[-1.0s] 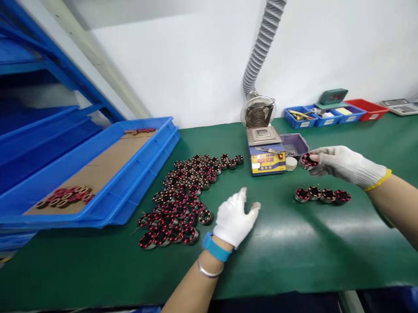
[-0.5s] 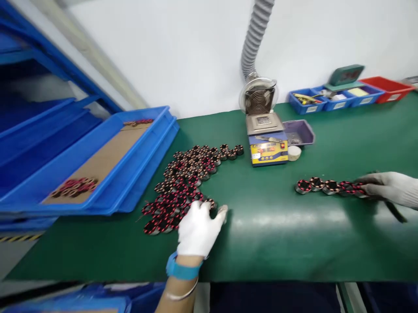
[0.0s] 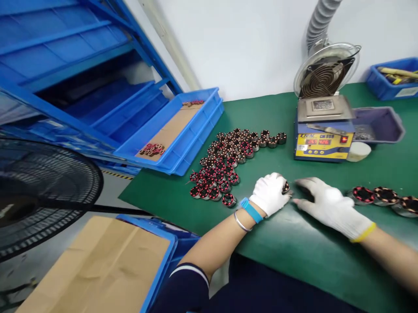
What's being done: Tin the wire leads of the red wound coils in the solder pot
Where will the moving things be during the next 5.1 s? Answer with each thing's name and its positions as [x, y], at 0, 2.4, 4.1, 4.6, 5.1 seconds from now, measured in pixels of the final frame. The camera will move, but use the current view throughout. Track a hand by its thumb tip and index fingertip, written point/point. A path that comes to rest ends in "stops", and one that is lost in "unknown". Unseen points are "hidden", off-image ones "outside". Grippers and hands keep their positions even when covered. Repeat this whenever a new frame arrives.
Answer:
copper-red wound coil: [285, 187] [297, 183] hidden [334, 85] [336, 80]
left hand: [291, 192]/[283, 185] [289, 187]/[289, 189] [294, 198]/[290, 203] [299, 196]/[296, 197] [299, 196]/[297, 189]
right hand: [299, 196]/[300, 183] [292, 186]/[302, 178] unknown

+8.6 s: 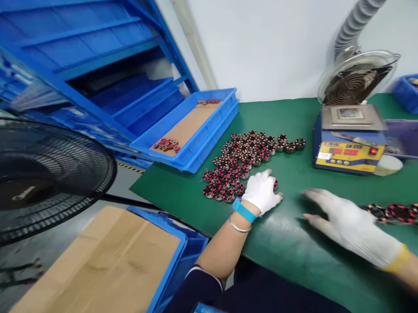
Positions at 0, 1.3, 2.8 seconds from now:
red wound coil: [274, 184] [306, 194] [358, 107]
left hand: [282, 195]/[274, 188] [301, 200]/[302, 191] [317, 195]/[307, 186]
right hand: [309, 214]/[305, 194] [309, 197]/[313, 183] [357, 107]/[369, 98]

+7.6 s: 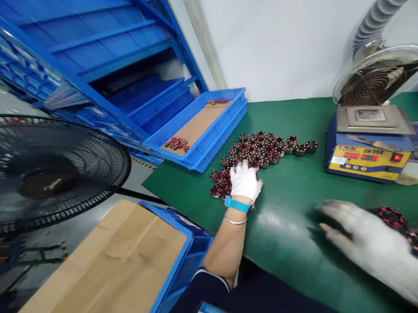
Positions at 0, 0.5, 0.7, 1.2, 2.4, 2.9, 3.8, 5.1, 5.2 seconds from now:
red wound coil: hidden [284, 187] [291, 190] [298, 199] [317, 202] [323, 200] [329, 198] [391, 98] [392, 97]
left hand: [262, 182]/[256, 175] [284, 188]/[284, 186] [295, 195]/[293, 186] [305, 208]/[298, 180] [317, 212]/[313, 209] [312, 191]/[304, 199] [319, 200]/[308, 204] [318, 207]/[318, 208] [318, 208]/[318, 208]
right hand: [318, 224]/[313, 209] [315, 216]/[310, 202] [317, 213]/[312, 198] [316, 210]/[311, 193] [319, 205]/[325, 189] [321, 202]/[325, 189] [324, 202]/[327, 188] [369, 102]/[409, 102] [369, 104]/[407, 101]

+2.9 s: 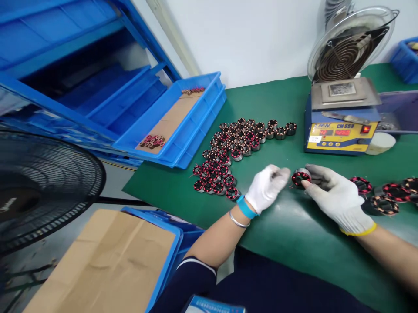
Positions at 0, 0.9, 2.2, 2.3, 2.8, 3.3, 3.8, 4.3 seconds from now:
red wound coil: [301, 178] [305, 176] [360, 67] [361, 66] [327, 106] [276, 163] [316, 106] [353, 53]
left hand: [288, 172]/[283, 180] [295, 179]/[286, 184] [296, 186]/[296, 187] [296, 187]/[296, 187] [297, 177]/[289, 169] [287, 172]/[279, 155] [296, 178]/[282, 157] [301, 182]/[292, 164]
right hand: [300, 181]/[304, 167] [302, 180]/[306, 167] [340, 73]/[377, 70] [340, 76]/[376, 69] [325, 105]/[337, 96] [276, 162]/[274, 157] unknown

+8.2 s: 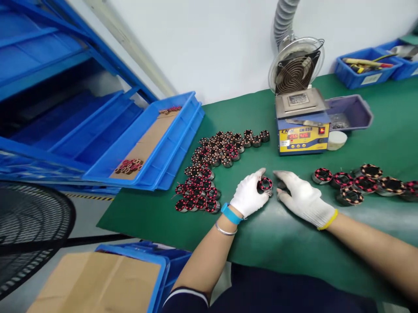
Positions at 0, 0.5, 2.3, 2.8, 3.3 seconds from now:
red wound coil: [265, 185] [266, 186] [240, 207] [270, 184] [271, 184]
left hand: [267, 191]/[264, 170] [275, 195]/[266, 168] [199, 283]/[214, 270] [279, 189]/[271, 176] [280, 190]/[273, 174]
right hand: [277, 190]/[274, 173] [284, 180]/[281, 175] unknown

